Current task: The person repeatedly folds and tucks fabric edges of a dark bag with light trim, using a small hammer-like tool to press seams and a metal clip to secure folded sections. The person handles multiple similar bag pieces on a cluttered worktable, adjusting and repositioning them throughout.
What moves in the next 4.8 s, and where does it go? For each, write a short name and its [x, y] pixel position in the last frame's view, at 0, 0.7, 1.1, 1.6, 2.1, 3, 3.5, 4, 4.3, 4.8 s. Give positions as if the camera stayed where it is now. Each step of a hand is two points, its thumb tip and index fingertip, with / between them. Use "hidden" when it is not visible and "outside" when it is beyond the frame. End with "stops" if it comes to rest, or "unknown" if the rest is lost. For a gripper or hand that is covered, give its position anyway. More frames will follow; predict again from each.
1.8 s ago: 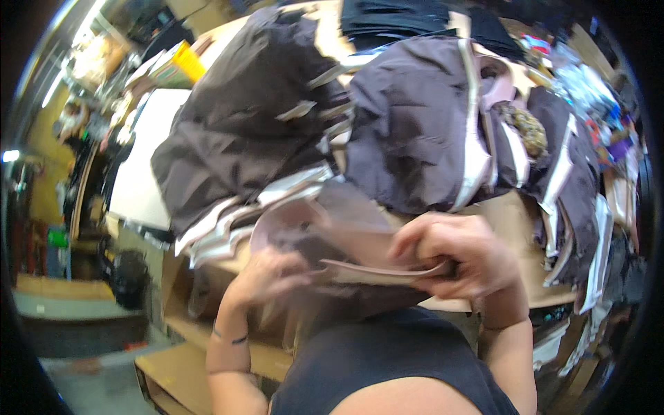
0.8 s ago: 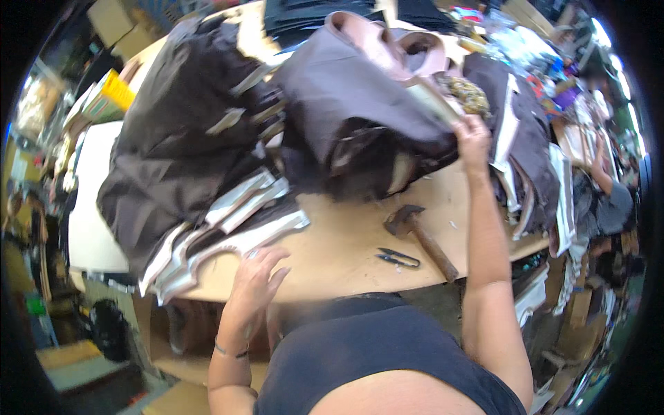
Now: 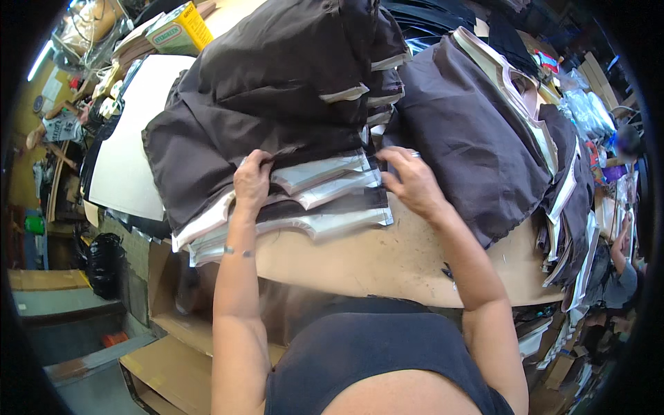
dark bag lining with pink trim: [254, 145] [258, 170] [436, 130] [434, 162] [375, 159] [311, 217] [326, 203] [330, 210] [333, 215] [325, 232]
left hand: [269, 165]/[268, 153] [175, 182]/[190, 161] [262, 234]/[231, 208] [315, 187]/[296, 169] [300, 192]/[306, 192] [366, 169]/[360, 165] [367, 175]/[351, 164] [351, 290]/[340, 248] [390, 301]/[388, 286] [361, 290]/[369, 281]
right hand: [383, 177]/[383, 154] [270, 218]/[263, 174] [296, 172]/[269, 174] [352, 186]/[356, 160] [356, 202]/[357, 184] [378, 181]/[370, 175] [399, 169]/[392, 157] [401, 147]/[394, 126] [411, 168]/[394, 145] [398, 263]/[392, 259]

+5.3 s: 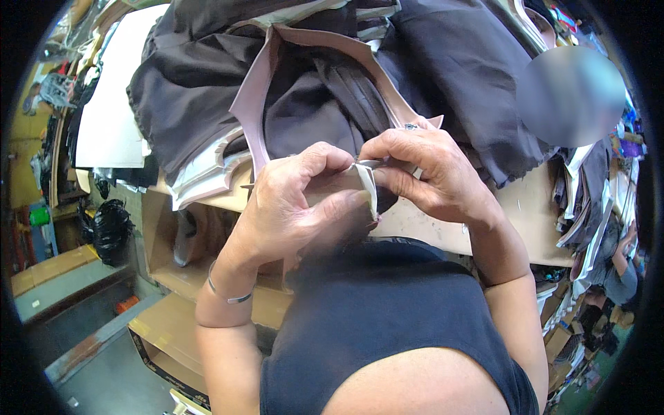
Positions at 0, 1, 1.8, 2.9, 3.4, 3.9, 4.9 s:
dark bag lining with pink trim: [316, 119] [372, 121] [364, 121] [365, 127] [366, 128] [374, 123] [383, 113]
black thread snips: [464, 218] [459, 216] [439, 198] [427, 238] [441, 218] [468, 188] [477, 176]
left hand: [357, 200]/[347, 172] [406, 205]/[434, 178] [405, 202]/[408, 157] [409, 213]/[415, 177] [412, 217]/[415, 183] [423, 199]/[426, 184] [444, 165]/[430, 147]
right hand: [374, 180]/[369, 161] [461, 228]/[470, 215] [423, 196]/[422, 178] [432, 213]/[434, 196] [430, 206]/[430, 199] [473, 186]/[456, 187] [494, 163]/[462, 161]

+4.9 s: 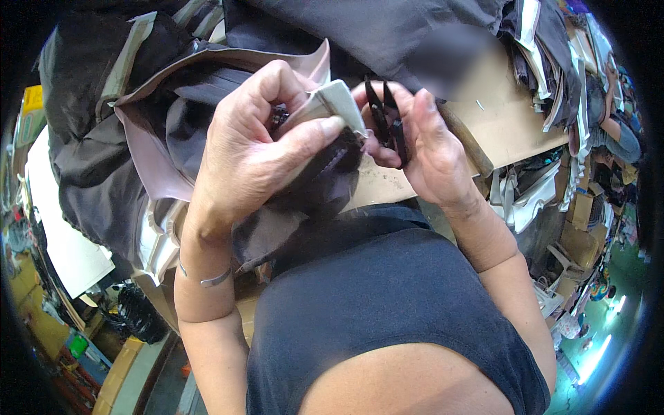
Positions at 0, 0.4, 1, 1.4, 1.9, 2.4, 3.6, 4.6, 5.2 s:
dark bag lining with pink trim: [213, 130] [215, 126] [214, 127] [218, 124] [229, 124] [241, 124] [230, 137] [207, 147] [206, 149]
black thread snips: [387, 119] [383, 150] [382, 147] [384, 149] [389, 153] [394, 161] [378, 145] [385, 150] [385, 150]
left hand: [332, 132]/[297, 124] [348, 126]/[318, 123] [349, 127]/[321, 127] [349, 123]/[321, 120] [363, 137]/[343, 127] [373, 146]/[352, 136] [266, 207]/[257, 183] [274, 207]/[261, 190] [259, 200]/[259, 192]
right hand: [402, 90]/[360, 109] [381, 115]/[364, 147] [377, 116]/[371, 151] [377, 116]/[372, 150] [382, 109]/[368, 142] [394, 122]/[372, 138] [380, 146]/[374, 123] [269, 203]/[245, 176] [274, 200]/[279, 185]

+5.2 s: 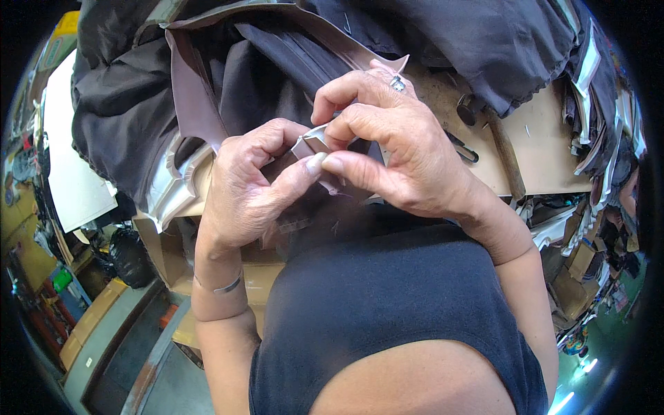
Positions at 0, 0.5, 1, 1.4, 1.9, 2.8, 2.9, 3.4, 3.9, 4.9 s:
dark bag lining with pink trim: [272, 91] [276, 89] [274, 91] [276, 87] [278, 90] [282, 90] [280, 91] [278, 92] [280, 92] [255, 80]
left hand: [319, 161]/[318, 153] [332, 153]/[330, 150] [325, 158]/[321, 148] [322, 157]/[294, 124] [330, 160]/[299, 127] [335, 172]/[299, 130] [341, 172]/[305, 128] [343, 160]/[314, 118] [346, 167]/[313, 114] [352, 148]/[333, 89]
right hand: [337, 165]/[346, 150] [344, 149]/[353, 145] [341, 141]/[337, 110] [341, 157]/[353, 142] [350, 148]/[362, 139] [355, 127]/[352, 124] [354, 127]/[353, 124] [358, 133]/[357, 130] [366, 135]/[365, 131] [371, 131]/[367, 128]

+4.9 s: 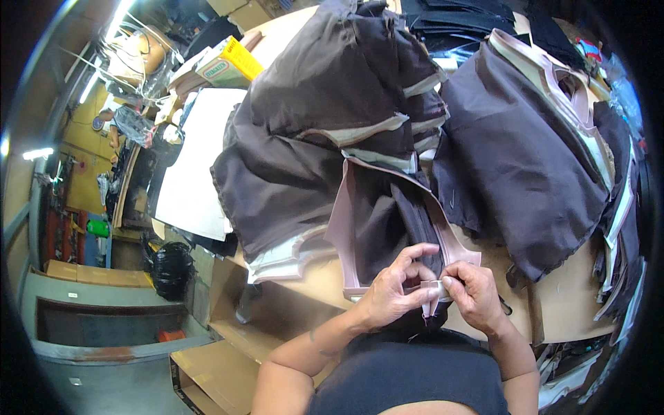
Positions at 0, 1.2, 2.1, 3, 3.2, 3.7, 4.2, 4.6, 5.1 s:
dark bag lining with pink trim: [392, 228] [393, 242] [401, 246] [399, 248] [399, 248] [396, 249] [396, 250] [397, 252] [402, 254]
left hand: [433, 290]/[434, 251] [421, 317]/[418, 302] [418, 299]/[425, 293] [417, 302]/[426, 294] [420, 302]/[425, 295] [424, 307]/[429, 297] [432, 300]/[430, 299] [431, 299]/[426, 300] [431, 319]/[423, 312]
right hand: [447, 283]/[445, 281] [451, 289]/[447, 288] [442, 306]/[436, 300] [441, 317]/[432, 303] [442, 318]/[433, 306] [442, 319]/[433, 309] [441, 322]/[434, 313] [439, 315]/[438, 309] [438, 307]/[435, 316]

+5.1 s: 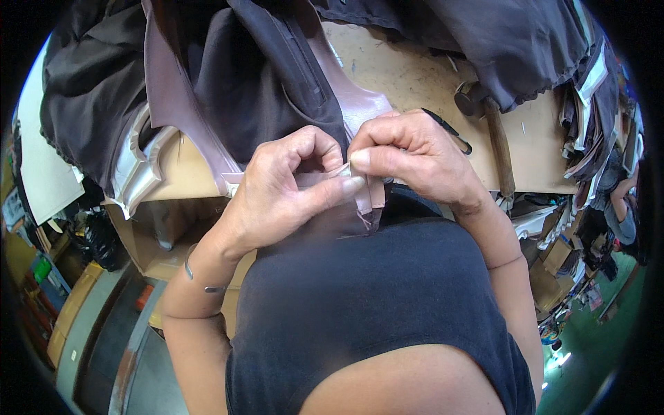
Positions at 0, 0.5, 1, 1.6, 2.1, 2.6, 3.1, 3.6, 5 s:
dark bag lining with pink trim: [259, 83] [263, 84] [268, 84] [269, 83] [276, 92] [280, 107] [279, 111] stops
left hand: [350, 182]/[334, 171] [334, 170]/[331, 173] [328, 165]/[329, 171] [348, 177]/[338, 169] [334, 194]/[347, 174] [325, 212]/[342, 199] [328, 221]/[343, 212] [320, 223]/[322, 213] [327, 221]/[319, 213]
right hand: [357, 160]/[356, 174] [372, 176]/[365, 164] [381, 151]/[362, 156] [374, 172]/[368, 158] [380, 182]/[371, 172] [384, 197]/[362, 191] [347, 207]/[344, 204] [350, 202]/[353, 198] [347, 203]/[356, 198]

